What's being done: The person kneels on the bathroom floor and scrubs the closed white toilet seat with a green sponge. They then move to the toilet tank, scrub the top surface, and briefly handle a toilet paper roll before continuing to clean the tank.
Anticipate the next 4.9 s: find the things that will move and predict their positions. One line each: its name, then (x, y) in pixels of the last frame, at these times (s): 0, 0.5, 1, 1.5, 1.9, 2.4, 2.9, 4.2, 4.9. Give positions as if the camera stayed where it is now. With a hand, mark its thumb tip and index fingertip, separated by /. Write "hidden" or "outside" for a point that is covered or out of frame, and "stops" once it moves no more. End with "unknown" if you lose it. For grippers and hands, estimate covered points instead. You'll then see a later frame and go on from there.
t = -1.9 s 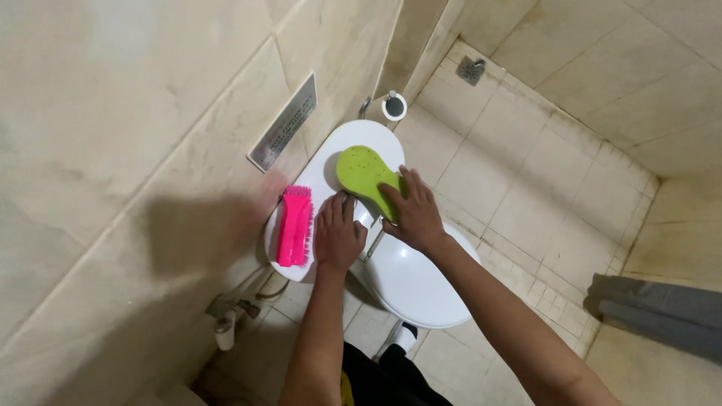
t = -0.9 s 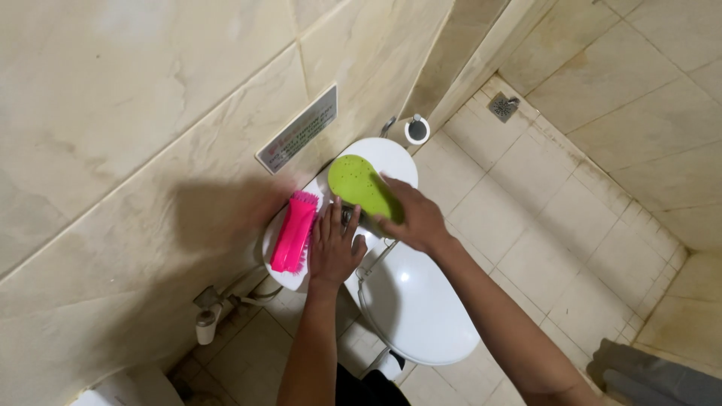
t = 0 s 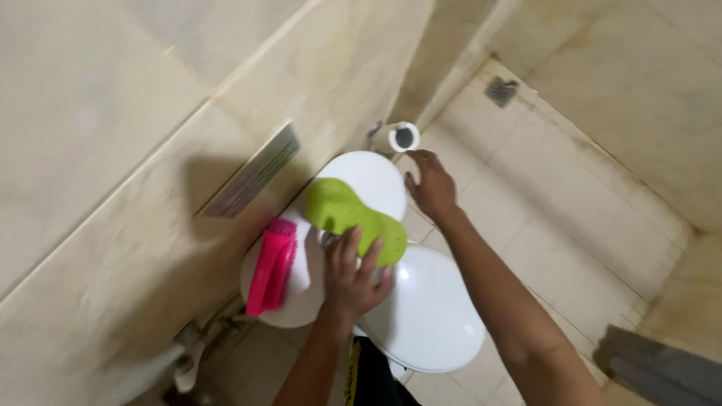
toilet paper roll: (403, 138) (406, 156) (413, 144) (411, 150) (410, 147) (418, 132) (337, 181) (289, 276) (302, 259)
left hand: (383, 264)/(372, 237) (401, 180)/(401, 141) (407, 182)/(398, 144) (403, 184)/(394, 149) (406, 180)/(398, 144) (400, 161)/(391, 126) (330, 212)/(308, 174) (306, 305)/(270, 265) (321, 304)/(270, 276)
right hand: (408, 178)/(410, 155) (413, 182)/(415, 157) (417, 164)/(416, 158) (409, 176)/(410, 156) (413, 163)/(414, 154) (428, 155)/(428, 143) (364, 203)/(348, 183) (298, 286)/(282, 243) (347, 275)/(348, 216)

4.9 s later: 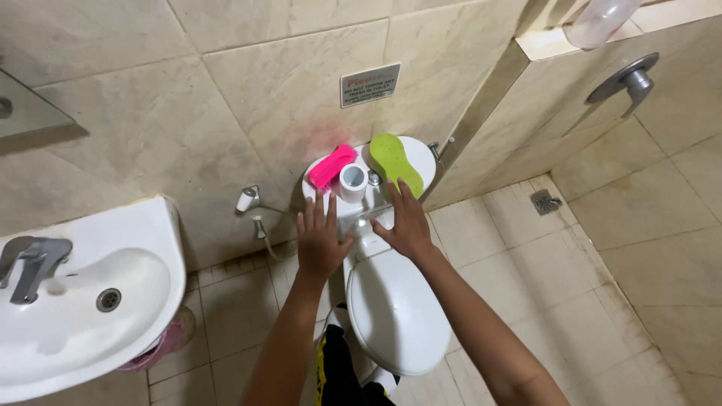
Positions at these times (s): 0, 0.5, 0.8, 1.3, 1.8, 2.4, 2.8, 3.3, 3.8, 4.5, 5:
green sponge: (396, 166) (396, 166) (396, 166) (396, 166) (396, 166) (396, 166) (396, 166) (415, 159) (417, 179) (406, 185) (425, 175)
toilet paper roll: (353, 182) (353, 182) (356, 191) (347, 182) (472, 133) (456, 152) (453, 155) stops
left hand: (349, 236)/(331, 196) (365, 228)/(348, 188) (349, 220)/(341, 182) (348, 217)/(335, 183) (466, 163)/(456, 130) (452, 173)/(443, 148) (453, 180)/(451, 148) (414, 192)/(410, 163) (380, 219)/(374, 188) (376, 222)/(373, 193) (377, 224)/(374, 197)
right hand: (373, 224)/(390, 181) (370, 221)/(385, 176) (356, 210)/(369, 165) (341, 210)/(345, 168) (462, 156)/(476, 114) (452, 171)/(461, 131) (447, 169)/(453, 134) (409, 188)/(412, 150) (410, 219)/(418, 184) (407, 230)/(407, 188) (418, 218)/(424, 180)

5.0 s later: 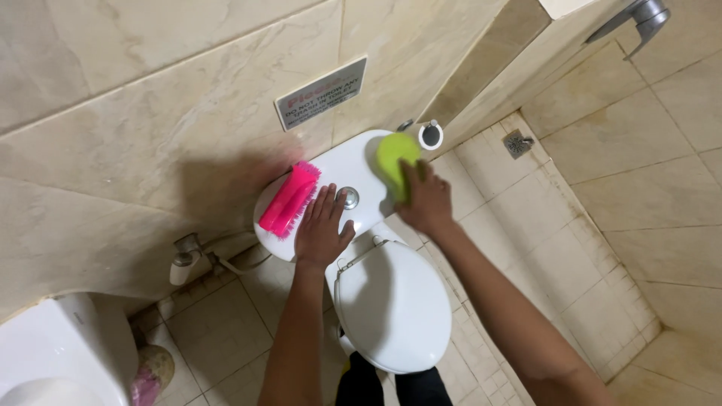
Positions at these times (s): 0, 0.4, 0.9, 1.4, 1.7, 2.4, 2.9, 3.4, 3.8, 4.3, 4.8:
green sponge: (404, 170) (383, 191) (390, 129) (390, 141) (392, 125) (373, 139) (371, 146) (371, 151) (386, 130) (398, 121) (374, 129)
right hand: (397, 210)/(399, 164) (378, 226)/(383, 186) (377, 156)/(385, 108) (373, 169)/(370, 119) (375, 165)/(378, 114) (364, 169)/(354, 124) (363, 178)/(346, 133) (368, 180)/(347, 139) (375, 155)/(354, 127) (382, 150)/(372, 113) (363, 151)/(342, 133)

